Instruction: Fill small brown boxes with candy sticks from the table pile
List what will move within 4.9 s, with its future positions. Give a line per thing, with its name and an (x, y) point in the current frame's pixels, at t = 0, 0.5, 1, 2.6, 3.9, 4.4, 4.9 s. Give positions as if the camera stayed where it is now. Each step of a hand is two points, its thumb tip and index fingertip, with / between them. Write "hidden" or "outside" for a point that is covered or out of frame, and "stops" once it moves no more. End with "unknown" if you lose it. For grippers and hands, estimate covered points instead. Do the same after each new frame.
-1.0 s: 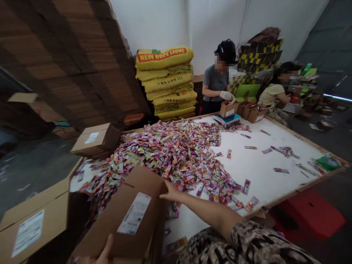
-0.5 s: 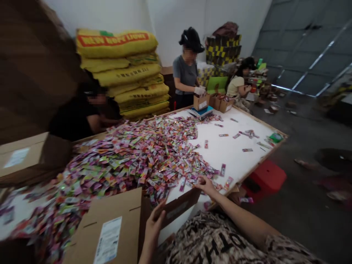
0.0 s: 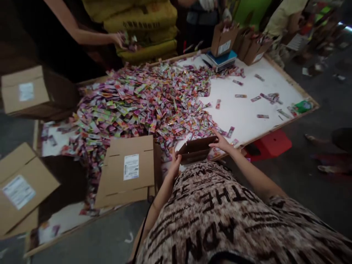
small brown cardboard box with white label: (196, 149) (194, 152) (191, 155) (175, 143) hidden (190, 133) (183, 137)
right hand: (208, 141)/(209, 131) (203, 149)/(199, 143) (201, 157)/(198, 152) (179, 108)/(179, 106) (187, 136)/(183, 129) (195, 131)/(192, 128) (183, 136)/(179, 135)

